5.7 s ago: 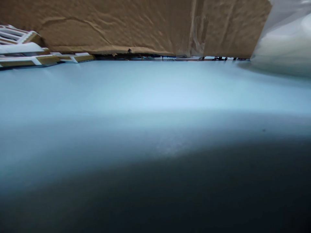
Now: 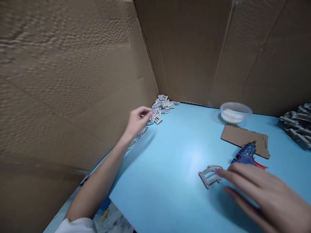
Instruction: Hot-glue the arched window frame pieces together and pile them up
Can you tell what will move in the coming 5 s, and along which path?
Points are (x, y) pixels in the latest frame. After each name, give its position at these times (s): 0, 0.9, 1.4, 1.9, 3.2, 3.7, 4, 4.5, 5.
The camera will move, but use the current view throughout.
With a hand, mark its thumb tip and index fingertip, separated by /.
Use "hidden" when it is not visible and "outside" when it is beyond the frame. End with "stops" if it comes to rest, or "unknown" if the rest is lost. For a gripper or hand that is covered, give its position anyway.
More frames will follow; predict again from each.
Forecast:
white arched window frame piece: (211, 176) (213, 157) (213, 157) (213, 157) (213, 157) (213, 157) (213, 157) (213, 157) (213, 154)
white arched window frame piece: hidden (195, 149) (199, 155) (200, 154) (199, 152) (199, 152) (202, 154) (200, 148) (200, 153)
left hand: (150, 112)/(150, 112) (190, 149)/(193, 153) (196, 172)/(197, 162) (196, 157)/(198, 155) (204, 135)/(197, 140) (206, 155)/(206, 156) (207, 159)/(208, 158) (207, 172)/(200, 169) (204, 149)/(201, 150)
right hand: (234, 194)/(218, 177) (232, 136)/(227, 134) (230, 112)/(233, 108) (230, 106)/(232, 104) (215, 132)/(216, 136) (220, 155)/(213, 151) (220, 154)/(216, 156) (218, 156)/(216, 157) (217, 163)/(213, 161)

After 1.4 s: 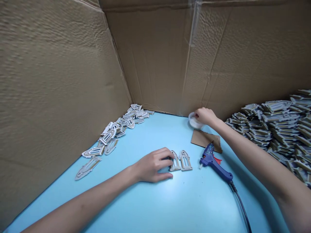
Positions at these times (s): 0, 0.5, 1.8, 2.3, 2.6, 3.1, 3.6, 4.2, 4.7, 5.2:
white arched window frame piece: (185, 161) (185, 161) (185, 161) (185, 161) (185, 161) (185, 161) (185, 157) (185, 154) (185, 151) (188, 154)
white arched window frame piece: (174, 161) (175, 160) (174, 158) (174, 159) (176, 160) (174, 154) (175, 159) (177, 161) (179, 158) (182, 166)
small translucent film pane: hidden hidden hidden (187, 159) (187, 159) (187, 160) (185, 160) (183, 161) (183, 163) (184, 165)
left hand: (172, 178)/(173, 169) (172, 164)/(174, 162) (178, 142)/(171, 147) (180, 159)/(180, 161) (181, 163)/(182, 163) (182, 175)/(175, 175) (178, 154)/(175, 156) (179, 155)/(179, 160) (183, 164)/(179, 163) (186, 181)/(185, 159)
right hand: (195, 120)/(197, 117) (195, 115)/(197, 113) (185, 137)/(186, 141) (190, 157)/(185, 154) (190, 156)/(188, 158) (190, 158)/(188, 160) (189, 165)/(186, 163) (189, 165)/(180, 156) (191, 165)/(180, 162) (189, 165)/(184, 163)

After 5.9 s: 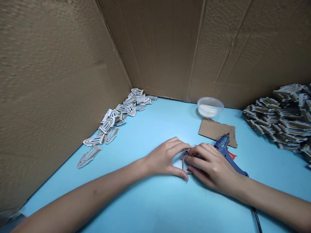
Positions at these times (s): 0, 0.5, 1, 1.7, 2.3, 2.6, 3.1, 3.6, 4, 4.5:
blue hot glue gun: (223, 148) (223, 148) (220, 154) (247, 155) (240, 138) (234, 135) (226, 155) (220, 153) stops
white arched window frame piece: (186, 162) (187, 163) (187, 163) (184, 169) (183, 171) (184, 171) (185, 171) (188, 172) stops
left hand: (191, 183)/(192, 152) (190, 186)/(197, 151) (190, 188)/(198, 159) (191, 179)/(197, 159) (194, 161)/(194, 152) (194, 165)/(194, 153) (195, 165)/(192, 152) stops
right hand: (191, 166)/(186, 162) (211, 151)/(214, 146) (224, 165)/(229, 157) (239, 159)/(232, 165) (236, 144)/(224, 150) (223, 158)/(217, 145) (220, 162)/(219, 162) (216, 160)/(216, 163) (215, 160)/(213, 161) (215, 159)/(214, 163)

